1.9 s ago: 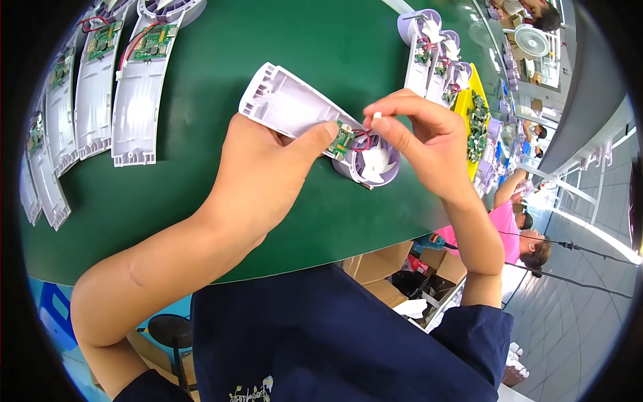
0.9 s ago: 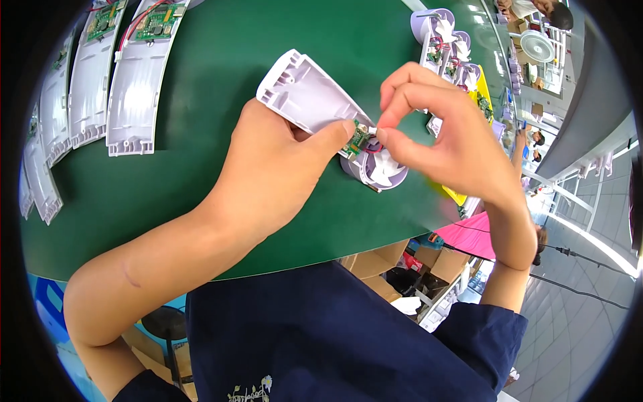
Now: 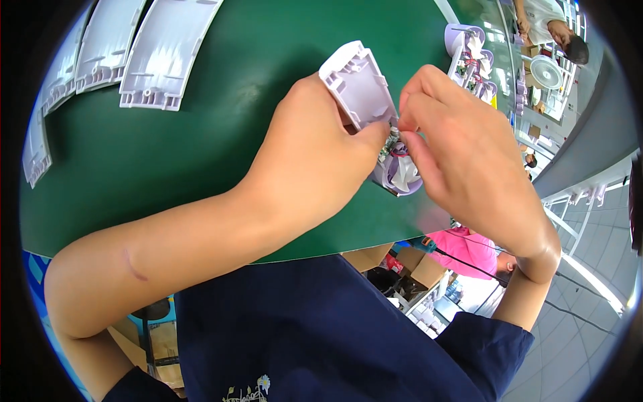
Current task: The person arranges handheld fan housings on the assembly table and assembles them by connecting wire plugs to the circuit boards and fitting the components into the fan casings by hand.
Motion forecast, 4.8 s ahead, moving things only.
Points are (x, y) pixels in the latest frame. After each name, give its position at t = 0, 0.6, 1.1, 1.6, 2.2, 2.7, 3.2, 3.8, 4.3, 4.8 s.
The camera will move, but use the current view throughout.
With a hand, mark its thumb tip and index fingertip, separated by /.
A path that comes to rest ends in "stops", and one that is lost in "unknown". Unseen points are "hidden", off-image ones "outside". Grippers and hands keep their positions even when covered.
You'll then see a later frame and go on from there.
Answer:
lilac handheld fan housing: (376, 121) (379, 125) (377, 122) (381, 105) (396, 46) (449, 49) stops
lilac handheld fan housing: (169, 42) (169, 42) (169, 42) (169, 42) (169, 42) (206, 2) (294, 80) (355, 148) (364, 143) (371, 133)
left hand: (380, 128)/(375, 123) (379, 128)/(375, 122) (377, 124)/(368, 124) (385, 100)/(373, 89) (372, 168)/(363, 163) (371, 205)/(362, 197) (384, 234)/(390, 228) (352, 150)/(405, 114) (344, 167)/(376, 117) (345, 143)/(373, 109)
right hand: (417, 133)/(420, 126) (405, 138)/(409, 130) (407, 128)/(414, 125) (383, 155)/(405, 100) (428, 45)/(413, 21) outside (312, 83)/(313, 66) (382, 155)/(390, 143) (398, 144)/(407, 137) (400, 134)/(407, 127)

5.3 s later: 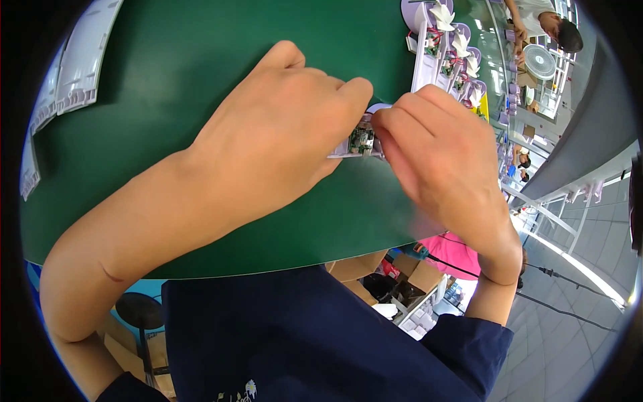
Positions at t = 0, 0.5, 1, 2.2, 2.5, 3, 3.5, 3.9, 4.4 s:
lilac handheld fan housing: (357, 139) (353, 140) (359, 139) (358, 127) (355, 126) (363, 129) (377, 131) (366, 124) outside
lilac handheld fan housing: (474, 96) (474, 96) (474, 96) (474, 96) (474, 96) (474, 96) (474, 96) (474, 96) (485, 111)
left hand: (322, 146)/(347, 113) (324, 143)/(346, 110) (320, 149)/(365, 77) (321, 129)/(355, 96) (326, 127)/(358, 94) (327, 140)/(354, 99) (314, 143)/(348, 115) (298, 134)/(334, 104) (355, 48)/outside
right hand: (395, 142)/(394, 130) (390, 133)/(387, 121) (375, 119)/(373, 104) (394, 125)/(401, 118) (392, 123)/(399, 115) (421, 133)/(431, 96) (371, 165)/(393, 140) (360, 165)/(384, 141) (412, 100)/(448, 88)

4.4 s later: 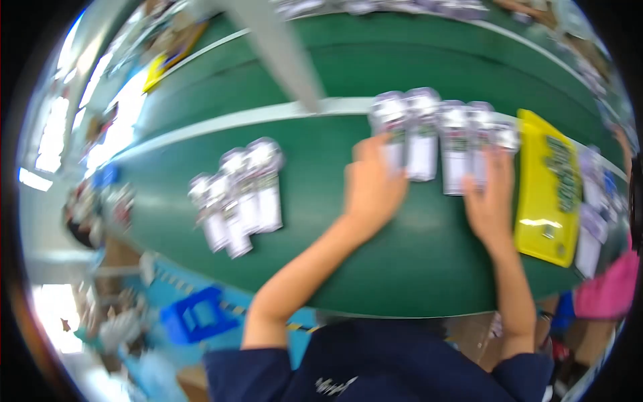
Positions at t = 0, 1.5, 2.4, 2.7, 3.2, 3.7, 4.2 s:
lilac handheld fan housing: (423, 133) (419, 118) (437, 57) (425, 35) (416, 27) (432, 26) (460, 36)
lilac handheld fan housing: (390, 131) (401, 118) (418, 55) (405, 34) (397, 25) (414, 28) (446, 40)
lilac handheld fan housing: (455, 146) (455, 145) (474, 80) (464, 50) (455, 34) (479, 47) (479, 47)
lilac handheld fan housing: (481, 141) (482, 137) (491, 76) (477, 46) (467, 29) (490, 43) (490, 43)
lilac handheld fan housing: (504, 146) (490, 143) (490, 89) (478, 65) (473, 51) (468, 54) (476, 56)
left hand: (398, 172)/(383, 138) (414, 149)/(400, 126) (431, 82)/(417, 66) (423, 58)/(408, 45) (416, 45)/(399, 36) (421, 57)/(401, 37) (417, 142)/(416, 118)
right hand: (462, 179)/(483, 149) (440, 159)/(456, 145) (455, 104)/(464, 90) (450, 77)/(456, 66) (446, 56)/(458, 49) (473, 54)/(475, 43) (480, 51)/(484, 49)

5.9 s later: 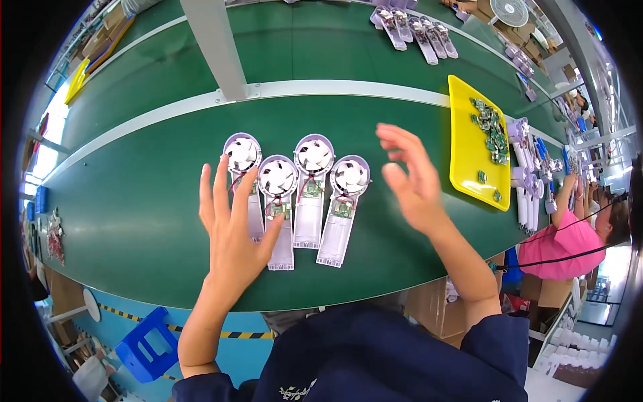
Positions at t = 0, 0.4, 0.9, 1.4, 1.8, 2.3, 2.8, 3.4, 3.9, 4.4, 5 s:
lilac handheld fan housing: (343, 209) (344, 211) (356, 215) (378, 212) (375, 208) (374, 205) (372, 205) (375, 203) (378, 203) (375, 204) (370, 203)
lilac handheld fan housing: (244, 181) (239, 194) stops
left hand: (266, 214)/(252, 172) (330, 212)/(337, 193) (351, 251)/(361, 226) (369, 242)/(378, 211) (361, 236)/(369, 206) (362, 232)/(366, 198) (365, 228)/(368, 194) (363, 223)/(366, 185) (367, 223)/(366, 179) (361, 223)/(365, 180) (360, 226)/(357, 170)
right hand: (379, 169)/(381, 132) (359, 221)/(352, 207) (384, 204)/(390, 191) (407, 213)/(406, 192) (402, 210)/(404, 201) (402, 198)/(401, 190) (383, 194)/(383, 187) (388, 193)/(386, 187) (391, 189)/(385, 181) (385, 188)/(381, 182) (370, 193)/(366, 184)

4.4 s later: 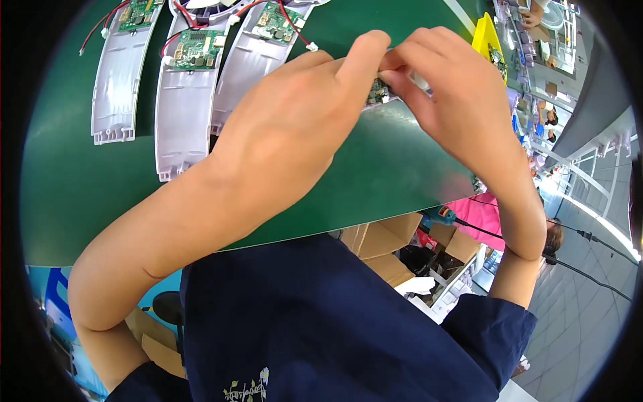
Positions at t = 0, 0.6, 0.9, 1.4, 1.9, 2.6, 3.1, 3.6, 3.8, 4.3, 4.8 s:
lilac handheld fan housing: (378, 92) (379, 89) (376, 86) (377, 110) (376, 123) (378, 121) (379, 120) (376, 112) (376, 117) (383, 119) (391, 127)
left hand: (332, 114)/(379, 50) (328, 117)/(376, 30) (329, 106)/(386, 7) (322, 115)/(393, 51) (354, 107)/(363, 92) (355, 96)/(350, 89) (356, 102)/(358, 84) (351, 118)/(367, 85) (343, 131)/(363, 81) (323, 130)/(349, 94) (336, 125)/(344, 103)
right hand: (394, 75)/(396, 65) (381, 72)/(381, 56) (378, 76)/(370, 66) (398, 82)/(390, 67) (385, 112)/(384, 89) (376, 112)/(381, 92) (381, 100)/(384, 90) (393, 103)/(394, 90) (401, 104)/(400, 91) (405, 112)/(408, 102) (414, 108)/(412, 99)

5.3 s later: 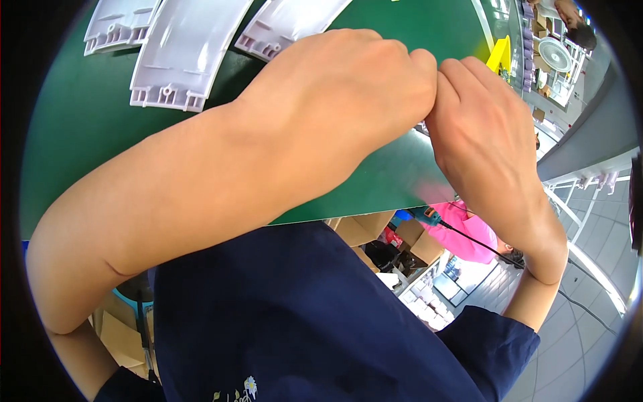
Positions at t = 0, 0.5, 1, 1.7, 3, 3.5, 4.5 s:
lilac handheld fan housing: (422, 128) (426, 122) (430, 98) (474, 58) stops
lilac handheld fan housing: (286, 22) (286, 22) (286, 22) (348, 7) (385, 89) (396, 87) (402, 92)
left hand: (365, 108)/(386, 89) (366, 105)/(385, 85) (387, 137)/(405, 97) (414, 160)/(418, 157) (357, 69)/(404, 53) (358, 73)/(397, 49) (352, 99)/(392, 57)
right hand: (441, 111)/(443, 104) (436, 106)/(443, 102) (437, 114)/(452, 60) (403, 25)/(403, 6) (407, 100)/(415, 89) (421, 88)/(433, 75) (429, 93)/(429, 78)

